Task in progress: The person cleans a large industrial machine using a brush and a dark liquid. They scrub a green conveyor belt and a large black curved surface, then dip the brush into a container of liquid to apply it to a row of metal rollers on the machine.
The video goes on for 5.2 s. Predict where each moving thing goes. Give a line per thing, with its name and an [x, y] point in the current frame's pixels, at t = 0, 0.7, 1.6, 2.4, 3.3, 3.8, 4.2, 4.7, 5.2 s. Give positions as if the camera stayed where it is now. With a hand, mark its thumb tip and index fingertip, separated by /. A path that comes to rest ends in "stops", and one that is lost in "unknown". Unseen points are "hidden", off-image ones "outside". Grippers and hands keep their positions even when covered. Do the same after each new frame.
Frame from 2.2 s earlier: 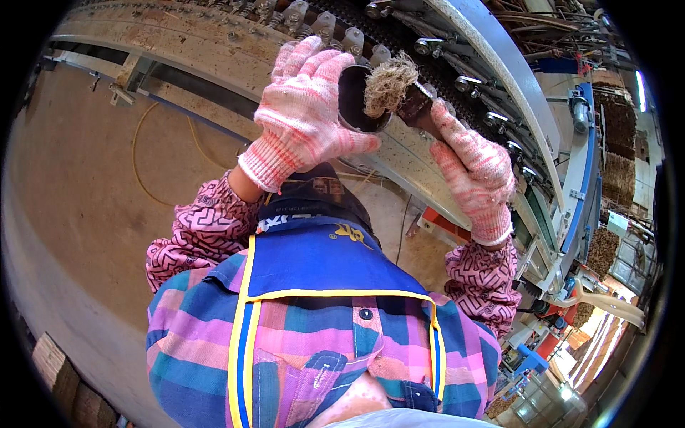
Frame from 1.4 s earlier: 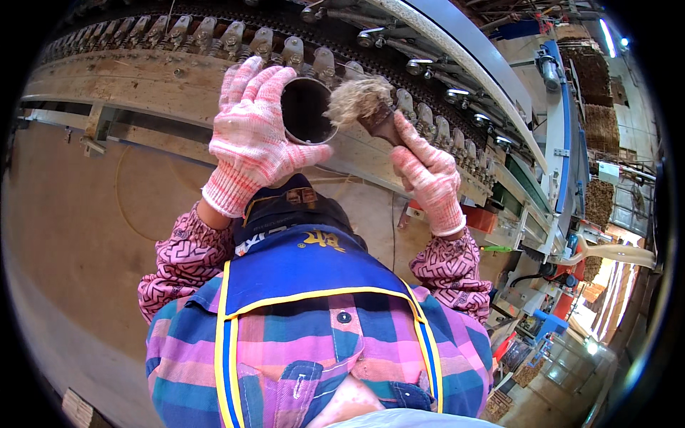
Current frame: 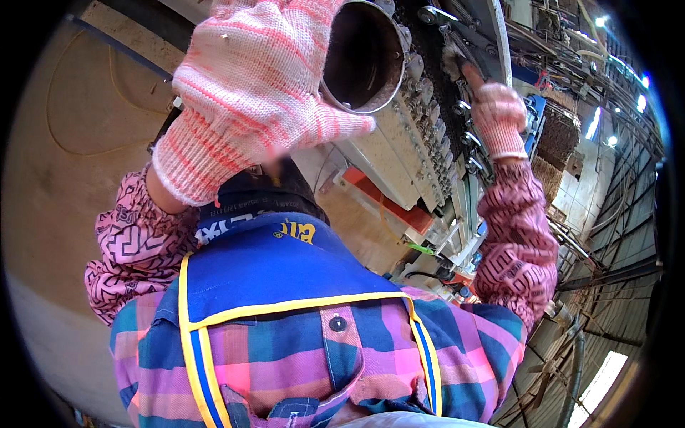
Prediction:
round metal cup: [359, 58] [365, 70] [372, 68] [325, 64] [309, 60] [310, 66] [304, 69] [293, 60] [286, 61]
wooden-handled paintbrush: [460, 64] [452, 52] [473, 70] [446, 99] [425, 94] [448, 79] [430, 73] [438, 73] [444, 79]
left hand: [354, 111]/outside [354, 90]/outside [368, 96]/[339, 6] [320, 118]/outside [306, 119]/outside [304, 127]/outside [300, 127]/outside [289, 125]/outside [276, 118]/outside
right hand: [471, 87]/[479, 89] [467, 78]/[452, 56] [474, 82]/[471, 68] [447, 113]/[451, 104] [419, 115]/[428, 100] [446, 97]/[457, 85] [426, 102]/[435, 78] [425, 101]/[438, 87] [434, 101]/[447, 86]

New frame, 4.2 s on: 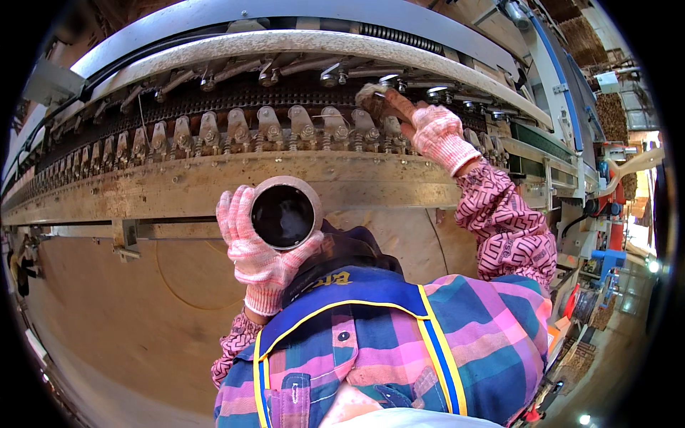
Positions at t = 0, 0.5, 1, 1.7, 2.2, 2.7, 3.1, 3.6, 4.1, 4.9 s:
round metal cup: [287, 213] [280, 212] [279, 214] [284, 211] [280, 212] [270, 218] [275, 212] [285, 211] stops
wooden-handled paintbrush: [386, 101] [393, 91] [393, 98] [391, 95] [371, 97] [367, 97] [394, 92] [373, 91] [399, 86] [373, 110]
left hand: [317, 235]/[250, 189] [312, 238]/[243, 191] [305, 239]/[245, 191] [310, 235]/[247, 185] [306, 236]/[240, 191] [297, 242]/[229, 201] [296, 236]/[237, 194] [306, 232]/[243, 186] [314, 235]/[247, 191] [317, 232]/[246, 188]
right hand: [405, 123]/[394, 98] [408, 120]/[405, 98] [404, 119]/[402, 98] [399, 117]/[397, 101] [380, 117]/[378, 107] [383, 117]/[385, 111] [402, 109]/[397, 90] [379, 105]/[379, 96] [414, 98]/[406, 85] [404, 130]/[389, 109]

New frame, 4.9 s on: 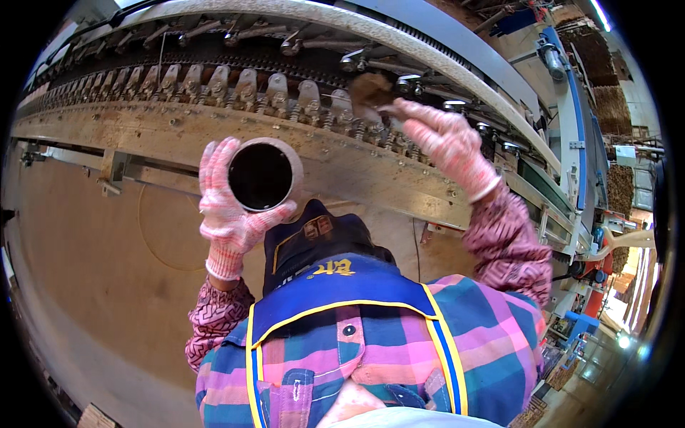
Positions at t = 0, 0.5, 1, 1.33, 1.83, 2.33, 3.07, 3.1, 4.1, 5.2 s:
round metal cup: [264, 174] [255, 174] [252, 171] [218, 163] [214, 139] [206, 146] hidden hidden [204, 154] [200, 146]
wooden-handled paintbrush: [382, 102] [283, 171] [257, 178] [207, 168] [228, 145] [322, 49] [308, 46] [313, 42] [312, 43] [316, 34]
left hand: [293, 207]/[236, 144] [283, 201]/[228, 141] [275, 205]/[238, 132] [233, 198]/[202, 122] [231, 170]/[199, 102] [221, 180]/[183, 112] unknown
right hand: [407, 128]/[398, 105] [329, 189]/[306, 171] [274, 181]/[268, 170] [237, 207]/[226, 175] [264, 182]/[270, 142] [328, 64]/[329, 50] [334, 50]/[322, 40] [333, 48]/[321, 38] [325, 46]/[319, 34] [329, 35]/[321, 25]

